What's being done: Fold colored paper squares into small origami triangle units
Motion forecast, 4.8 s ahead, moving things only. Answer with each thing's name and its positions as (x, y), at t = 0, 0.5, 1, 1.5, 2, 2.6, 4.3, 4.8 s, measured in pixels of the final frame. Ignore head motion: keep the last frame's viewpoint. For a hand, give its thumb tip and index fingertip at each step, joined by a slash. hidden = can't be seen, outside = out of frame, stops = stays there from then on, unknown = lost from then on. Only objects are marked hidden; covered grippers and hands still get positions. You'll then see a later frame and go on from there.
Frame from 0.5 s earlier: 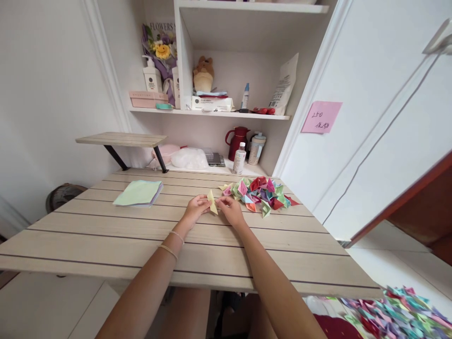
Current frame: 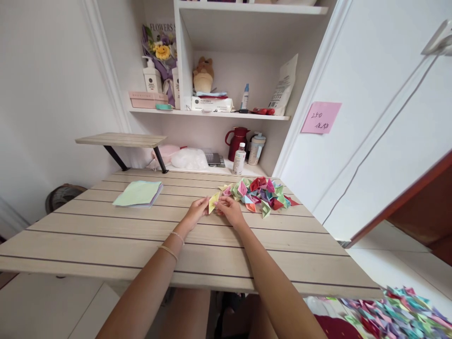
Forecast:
yellow folded origami unit: (213, 202) (213, 203) (210, 198) (235, 199) (245, 204) (255, 208) stops
light green paper square: (138, 193) (138, 193) (138, 193) (138, 193) (138, 193) (146, 189) (215, 202) (209, 197)
left hand: (212, 201)/(215, 201) (214, 203)/(216, 203) (210, 201)/(212, 202) (179, 200)/(177, 193) (150, 202)/(149, 200) (149, 198)/(148, 197) (202, 202)/(201, 200) (194, 194)/(194, 191)
right hand: (216, 204)/(217, 200) (217, 203)/(217, 202) (212, 209)/(210, 205) (248, 204)/(243, 204) (257, 205)/(255, 204) (234, 196)/(235, 189) (229, 198)/(227, 198) (228, 204)/(221, 197)

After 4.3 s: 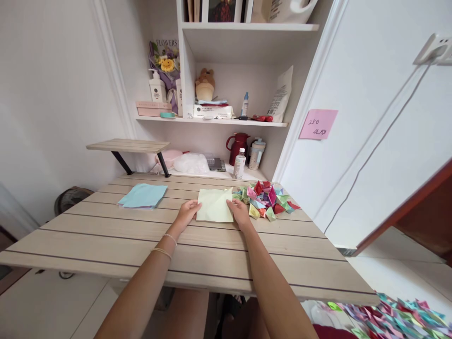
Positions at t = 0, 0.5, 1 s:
light green paper square: (215, 205) (209, 201) (204, 212)
left hand: (202, 205)/(201, 203) (195, 197)/(194, 195) (199, 201)/(198, 196)
right hand: (228, 202)/(226, 202) (227, 208)/(220, 201) (214, 217)/(209, 211)

